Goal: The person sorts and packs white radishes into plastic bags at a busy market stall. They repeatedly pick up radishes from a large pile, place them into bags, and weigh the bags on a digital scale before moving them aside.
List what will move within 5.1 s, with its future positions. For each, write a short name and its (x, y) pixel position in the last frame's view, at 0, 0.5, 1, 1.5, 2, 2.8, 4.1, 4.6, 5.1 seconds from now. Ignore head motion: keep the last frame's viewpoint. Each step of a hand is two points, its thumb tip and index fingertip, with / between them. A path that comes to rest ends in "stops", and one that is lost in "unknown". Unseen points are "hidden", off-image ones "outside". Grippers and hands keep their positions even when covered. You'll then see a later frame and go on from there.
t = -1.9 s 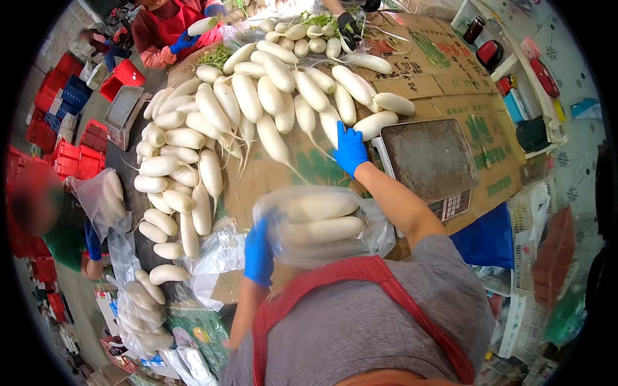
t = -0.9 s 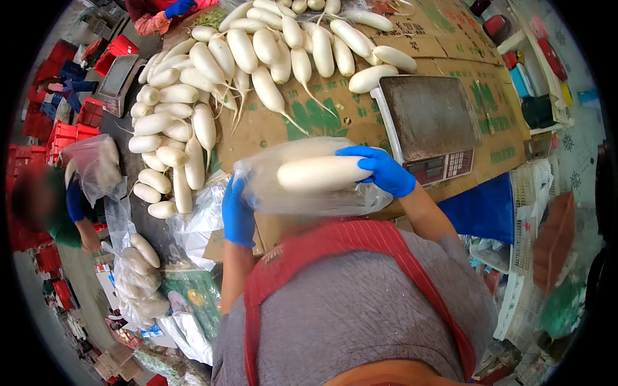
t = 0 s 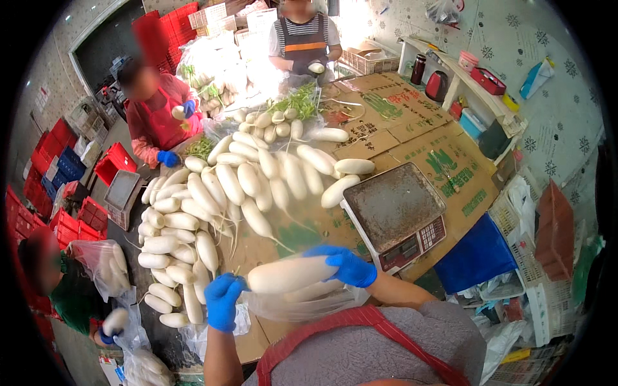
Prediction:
clear plastic bag of radishes: (304, 297) (304, 297) (304, 297) (304, 285) (308, 283) (302, 294) (289, 287) (299, 293) (303, 291)
white radish: (292, 274) (305, 233) (293, 242) (309, 295) (313, 286) hidden hidden hidden hidden
short white radish: (354, 167) (354, 167) (354, 167) (354, 167) (353, 167) (296, 300) hidden hidden hidden
plump white radish: hidden hidden hidden hidden hidden (175, 255) (181, 243) (311, 279) (301, 276)
left hand: (239, 283)/(241, 284) (204, 276)/(192, 260) (269, 236)/(267, 225) (253, 294)/(258, 288) (249, 290)/(258, 285) (246, 305)/(251, 299) (187, 248)/(178, 235) (247, 301)/(230, 284) (243, 305)/(253, 304)
right hand: (325, 264)/(306, 250) (339, 236)/(325, 226) (320, 252)/(308, 235) (326, 304)/(310, 290) (357, 170)/(353, 158) (314, 304)/(290, 285) (327, 274)/(319, 263) (325, 292)/(300, 255) (331, 275)/(326, 266)

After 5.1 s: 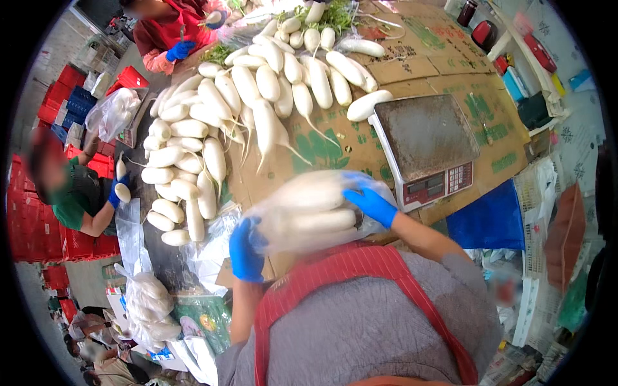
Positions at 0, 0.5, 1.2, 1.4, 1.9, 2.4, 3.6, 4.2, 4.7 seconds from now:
clear plastic bag of radishes: (314, 210) (321, 212) (440, 127) (432, 129) (432, 135) (440, 139) (355, 200) (270, 265) (288, 225)
left hand: (245, 222)/(257, 221) (230, 208)/(240, 205) (384, 91)/(392, 95) (381, 97)/(387, 101) (382, 114)/(383, 113) (316, 123)/(337, 129) (248, 171)/(281, 141) (264, 248)/(277, 228) (253, 192)/(251, 195)
right hand: (347, 196)/(342, 185) (390, 172)/(384, 162) (490, 104)/(488, 100) (471, 110)/(471, 103) (460, 127)/(463, 116) (516, 169)/(516, 157) (492, 103)/(454, 88) (282, 210)/(270, 199) (337, 243)/(328, 242)

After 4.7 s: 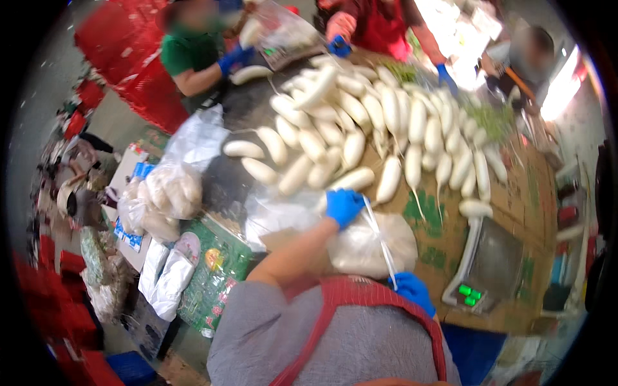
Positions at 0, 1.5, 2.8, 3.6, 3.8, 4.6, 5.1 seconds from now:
clear plastic bag of radishes: (372, 246) (366, 242) (308, 195) (214, 180) stops
long white radish: hidden (242, 243) (242, 243) (263, 264) (269, 221) (399, 193) (403, 165)
left hand: (363, 200)/(356, 200) (355, 205)/(349, 209) (285, 174)/(291, 176) (259, 271)/(261, 254) (274, 233)/(275, 214) (301, 222)/(304, 219) (298, 206)/(298, 205)
right hand: (399, 285)/(393, 280) (385, 260)/(384, 259) (348, 202)/(342, 184) (338, 246)/(334, 240) (332, 244)/(327, 234) (400, 203)/(395, 203) (379, 219)/(375, 216)

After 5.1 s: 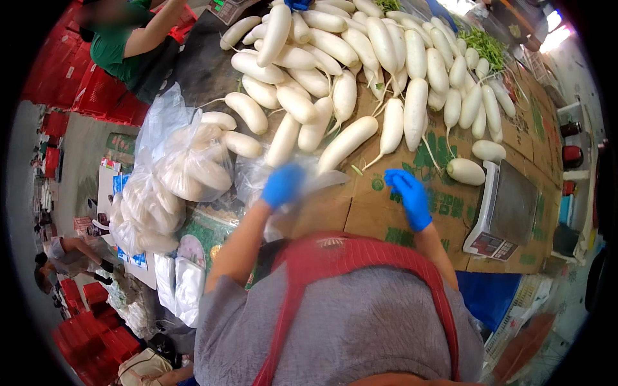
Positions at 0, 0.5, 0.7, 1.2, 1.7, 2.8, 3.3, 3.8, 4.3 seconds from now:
clear plastic bag with label: (285, 185) (389, 159) (416, 161) (417, 160) (402, 202) (460, 341) (520, 300) (443, 230) (440, 219)
left hand: (299, 173)/(298, 171) (351, 157)/(354, 148) (325, 171)/(330, 164) (357, 173)/(362, 173) (377, 197)/(364, 191) (438, 236)/(440, 227) (440, 218)/(444, 214) (361, 185)/(372, 181) (382, 189)/(387, 187)
right hand: (396, 178)/(389, 173) (360, 184)/(357, 173) (430, 155)/(425, 150) (432, 185)/(423, 179) (403, 200)/(401, 193) (422, 291)/(414, 266) (444, 297)/(431, 290) (435, 238)/(428, 233) (406, 119)/(415, 110)

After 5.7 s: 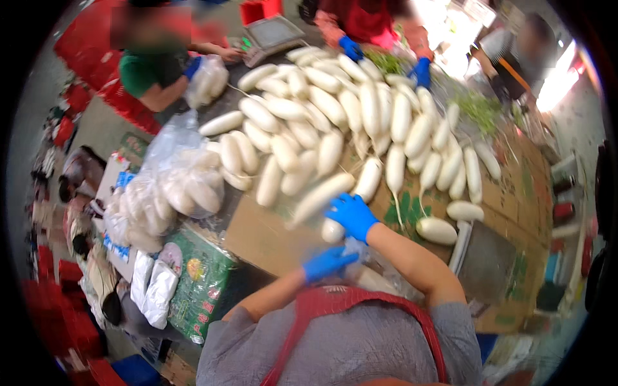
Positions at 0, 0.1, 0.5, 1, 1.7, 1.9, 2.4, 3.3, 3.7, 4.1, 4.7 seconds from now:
clear plastic bag with label: (372, 270) (379, 268) (381, 260) (370, 265) (377, 263) (376, 266) (376, 260) (369, 266) (382, 271) (386, 266) (394, 264)
white radish with thin root: (338, 228) (340, 218) (380, 275) (381, 258) (381, 258) hidden hidden hidden hidden hidden hidden
long curved white radish: (323, 197) (323, 197) (323, 197) (323, 197) (325, 182) (383, 212) (366, 268) (332, 243) (371, 203) (400, 304) (386, 273)
left hand: (356, 253)/(358, 255) (358, 252)/(359, 253) (354, 242)/(357, 244) (347, 232)/(351, 238) (352, 246)/(353, 250) (348, 232)/(354, 239) (336, 230)/(343, 233) (326, 270)/(326, 253) (345, 254)/(343, 235) (357, 241)/(362, 230) (352, 237)/(361, 221)
right hand: (341, 219)/(330, 212) (342, 219)/(336, 205) (385, 290)/(371, 252) (374, 247)/(367, 233) (347, 195)/(346, 174) (386, 245)/(377, 204) (377, 283)/(382, 261) (331, 246)/(316, 238) (377, 218)/(380, 195) (409, 306)/(393, 271) (430, 254)/(425, 240)

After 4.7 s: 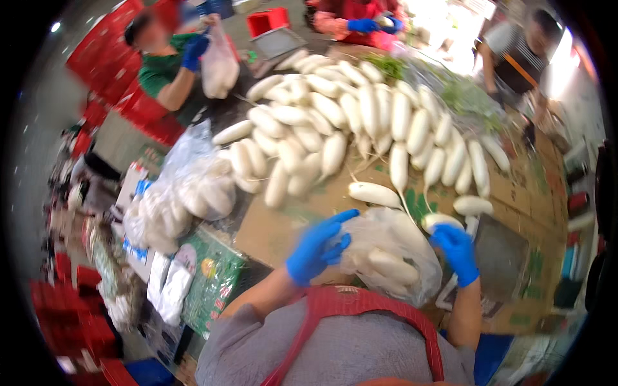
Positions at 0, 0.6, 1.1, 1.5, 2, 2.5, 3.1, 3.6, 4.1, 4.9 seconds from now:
clear plastic bag with label: (388, 256) (381, 260) (385, 255) (383, 250) (389, 252) (381, 246) (378, 249) (387, 247) (389, 259) (512, 274)
stubby white radish with green end: (441, 226) (430, 239) (382, 224) (391, 229) (390, 232) hidden hidden (391, 230) hidden hidden
tapered white radish: (375, 195) (375, 195) (375, 195) (375, 195) (375, 195) (375, 195) (367, 188) (388, 168) (384, 245) (506, 262)
left hand: (343, 229)/(354, 215) (349, 231)/(360, 214) (353, 211)/(366, 196) (331, 210)/(345, 200) (318, 212)/(343, 200) (349, 227)/(363, 214) (346, 248)/(362, 247) (334, 223)/(350, 204) (321, 226)/(337, 211) (539, 208)/(539, 198)
right hand: (433, 248)/(428, 234) (426, 264)/(423, 220) (384, 243)/(394, 215) (426, 288)/(435, 285) (447, 281)/(456, 281) (391, 264)/(387, 257) (372, 184)/(372, 166) (383, 192)/(389, 145) (404, 257)/(406, 242) (548, 273)/(553, 263)

